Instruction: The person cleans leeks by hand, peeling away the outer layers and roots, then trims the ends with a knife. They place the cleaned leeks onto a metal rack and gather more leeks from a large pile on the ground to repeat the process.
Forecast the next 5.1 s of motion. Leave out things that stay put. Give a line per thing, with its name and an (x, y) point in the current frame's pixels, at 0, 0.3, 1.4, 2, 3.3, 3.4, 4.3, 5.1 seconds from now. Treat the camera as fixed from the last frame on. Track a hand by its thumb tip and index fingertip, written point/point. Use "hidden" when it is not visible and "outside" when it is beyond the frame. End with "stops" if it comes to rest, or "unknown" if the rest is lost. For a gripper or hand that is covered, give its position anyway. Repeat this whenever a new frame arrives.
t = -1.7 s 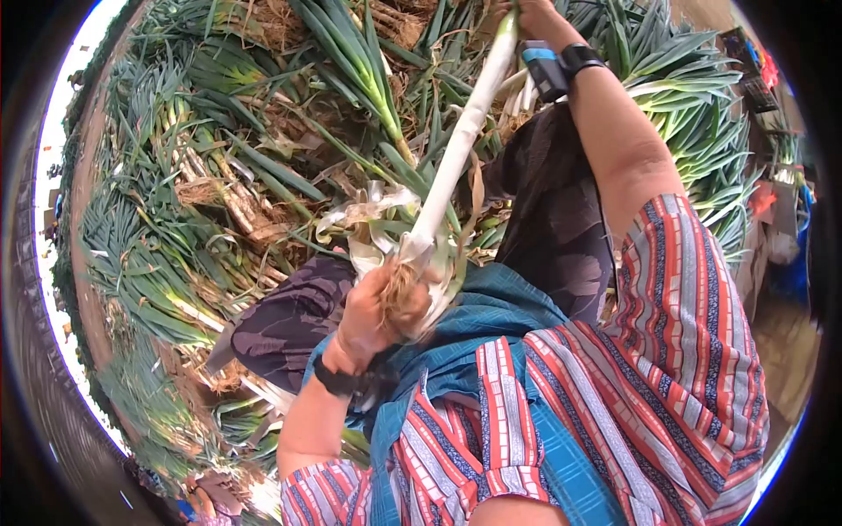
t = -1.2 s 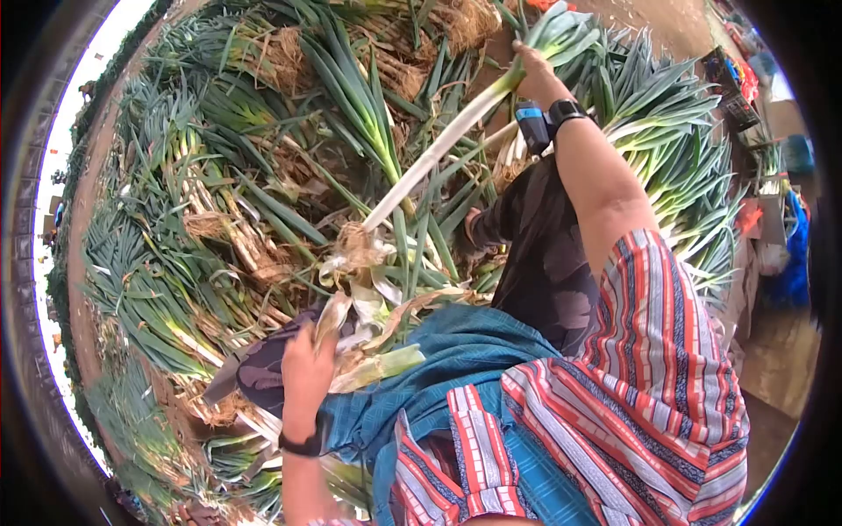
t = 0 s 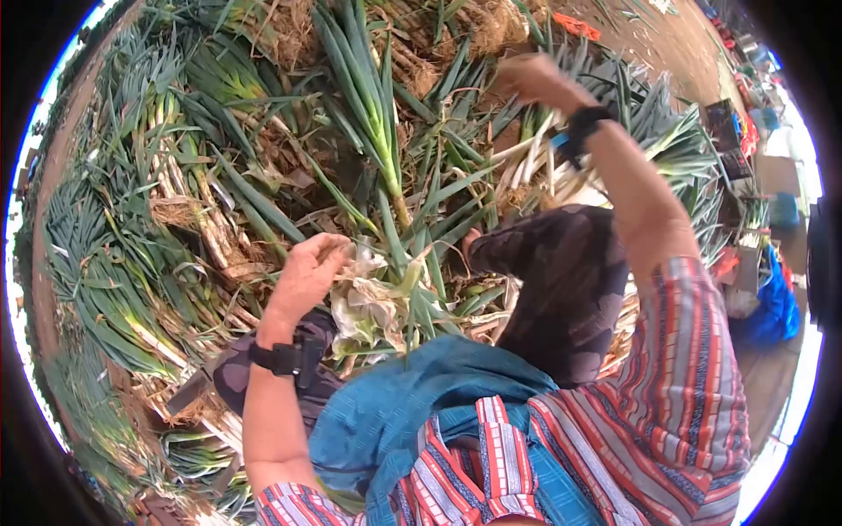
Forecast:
leek with white stalk: (601, 156) (624, 162) stops
thick leek with broad leaves: (388, 168) (381, 159) (324, 216) (390, 182) (452, 140) (454, 143) (521, 128) (450, 152)
left hand: (353, 248)/(350, 245) (346, 241)/(342, 232) (295, 208)/(306, 197) (393, 197)/(394, 192) (506, 225)/(512, 214) (504, 237)/(516, 224) (556, 209)/(556, 208) (441, 208)/(464, 205)
right hand: (494, 61)/(488, 65) (369, 195)/(374, 185) (406, 303)/(406, 289) (353, 146)/(362, 145) (450, 173)/(423, 154) (454, 178)/(418, 153) (542, 169)/(481, 154) (439, 159)/(408, 131)

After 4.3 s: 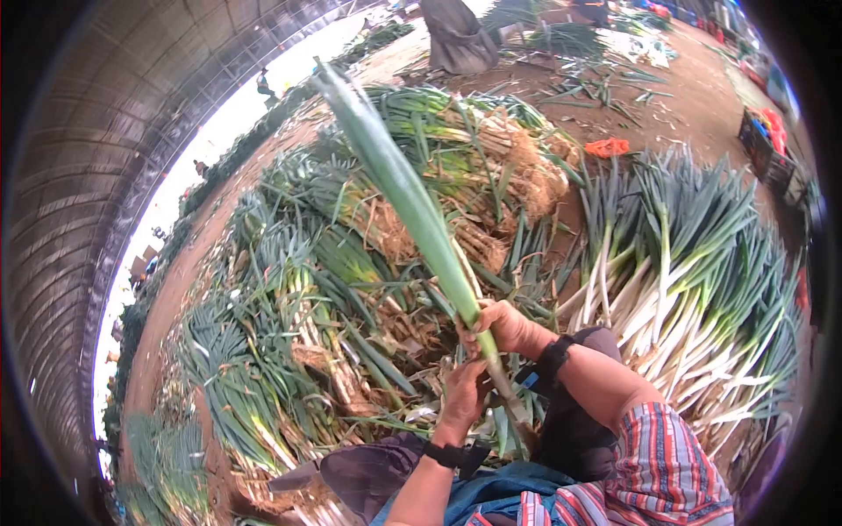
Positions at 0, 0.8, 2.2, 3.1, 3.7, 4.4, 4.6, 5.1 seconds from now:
thick leek with broad leaves: (467, 309) (455, 325) (447, 335) (495, 312) (504, 324) (515, 336) (515, 345) (526, 355)
left hand: (487, 342)/(499, 342) (455, 353)/(471, 350) (445, 369)/(445, 367) (485, 382)/(473, 374) (481, 385)/(474, 390) (469, 396)/(465, 395) (476, 400)/(473, 393) (482, 422)/(510, 434)
right hand: (472, 326)/(452, 325) (438, 330)/(432, 318) (424, 322)/(431, 302) (466, 270)/(475, 257) (478, 257)/(474, 254) (505, 232)/(491, 256) (508, 230)/(492, 251) (549, 258)/(545, 252)

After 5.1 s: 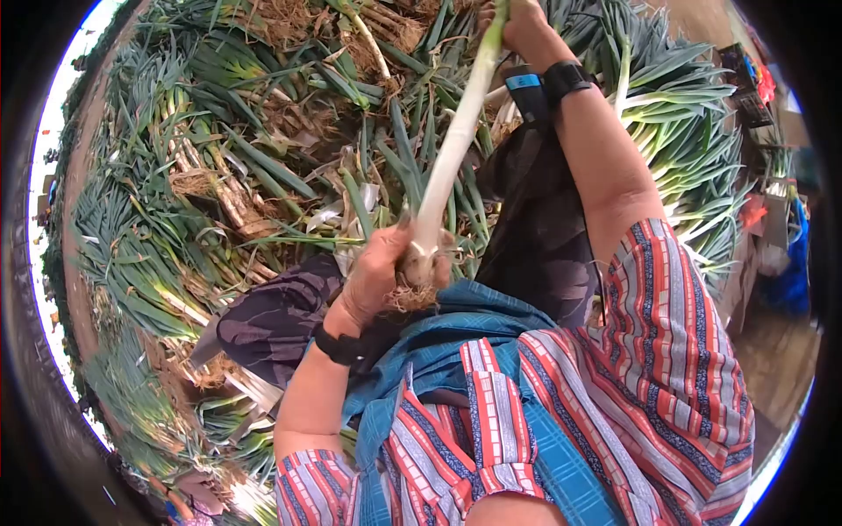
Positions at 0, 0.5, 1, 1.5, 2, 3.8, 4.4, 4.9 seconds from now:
thick leek with broad leaves: (468, 112) (485, 91) (394, 14) (404, 50) (418, 76) (169, 521) hidden hidden
slender curved leek: (364, 33) (364, 33) (364, 33) (364, 33) (364, 33) (364, 33) (364, 33) (341, 18)
left hand: (406, 211)/(449, 232) (355, 322)/(363, 338) (353, 83)/(336, 69) (383, 83)/(378, 85) (384, 162)/(363, 170) (179, 465)/(170, 466) (224, 175)/(239, 168) (307, 158)/(317, 161)
right hand: (501, 3)/outside outside outside outside outside (162, 245)/(163, 233) (337, 119)/(338, 124) (329, 78)/(334, 72)

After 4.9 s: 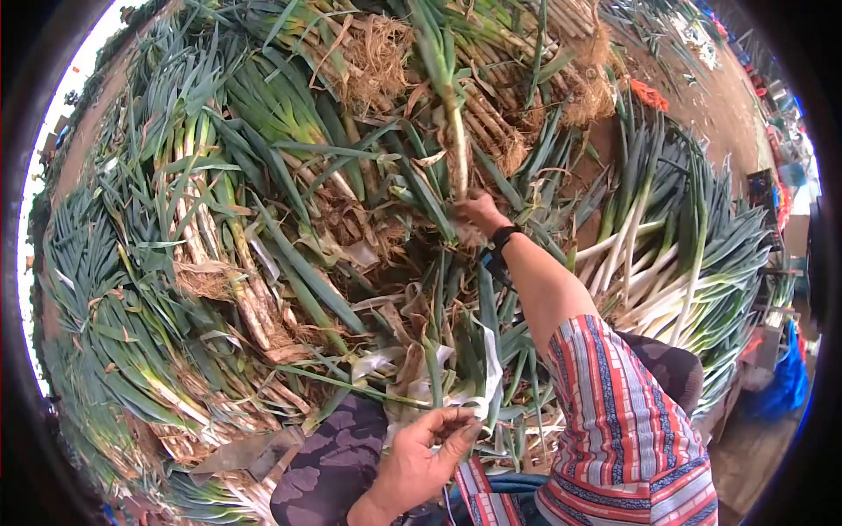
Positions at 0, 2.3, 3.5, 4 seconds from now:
slender curved leek: (451, 108) (554, 275) (536, 319) (529, 332)
left hand: (472, 431)/(468, 416) (537, 487)/(542, 478) (610, 434)/(617, 419) (563, 485)/(571, 487)
right hand: (438, 213)/(441, 200) (683, 267)/(654, 268) (663, 383)/(640, 358) (649, 396)/(627, 373)

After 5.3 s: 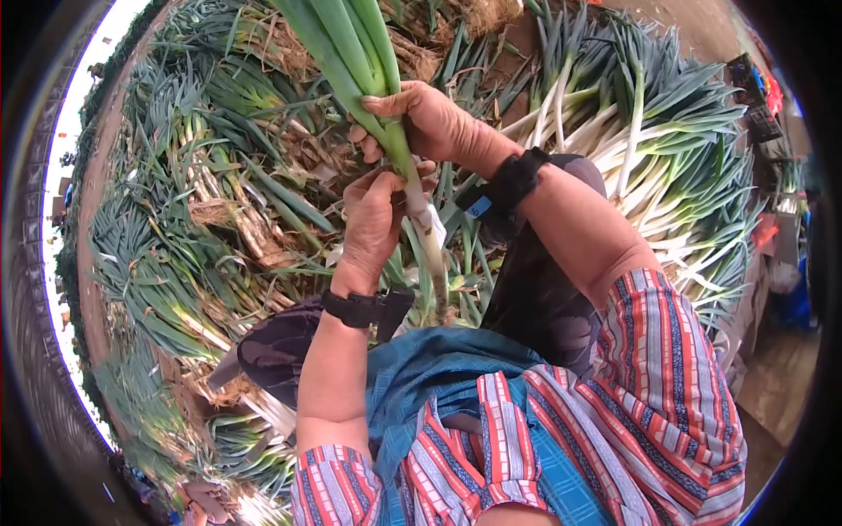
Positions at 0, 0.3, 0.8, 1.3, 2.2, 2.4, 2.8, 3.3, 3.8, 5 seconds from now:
slender curved leek: (404, 164) (403, 176) (400, 198) (406, 178) (402, 164) (401, 158) (385, 167) (402, 153) (420, 158) (435, 154)
left hand: (398, 165)/(419, 156) (395, 170)/(411, 167) (420, 212)/(436, 215) (427, 208)/(415, 206) (402, 190)/(397, 191) (401, 217)/(394, 223) (392, 179)/(382, 182) (389, 184)/(386, 181) (429, 181)/(417, 175) (408, 196)/(416, 207)
right hand: (353, 96)/(340, 109) (348, 102)/(332, 118) (336, 127)/(321, 150) (334, 109)/(335, 114) (363, 115)/(381, 75) (364, 100)/(405, 66) (345, 108)/(390, 73) (373, 81)/(414, 54) (382, 83)/(419, 61) (405, 42)/(397, 51)

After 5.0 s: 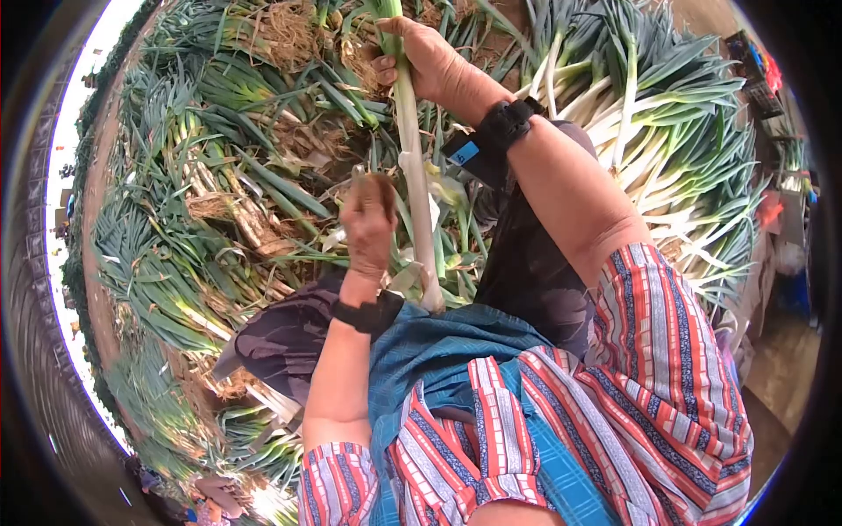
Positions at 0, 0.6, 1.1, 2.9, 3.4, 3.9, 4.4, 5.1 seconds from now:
slender curved leek: (408, 125) (416, 112) (430, 136) (509, 61) (496, 76) (475, 123) (436, 80) (385, 94)
left hand: (383, 168)/(393, 179) (373, 194)/(370, 176) (389, 253)/(388, 251) (392, 253)/(379, 245) (456, 232)/(464, 221) (362, 318)/(360, 344) (360, 231)/(376, 242) (376, 266)/(349, 232)
right hand: (368, 18)/(363, 29) (395, 3)/(381, 17) outside/(420, 5) outside/(530, 4) outside outside/(527, 9) outside outside

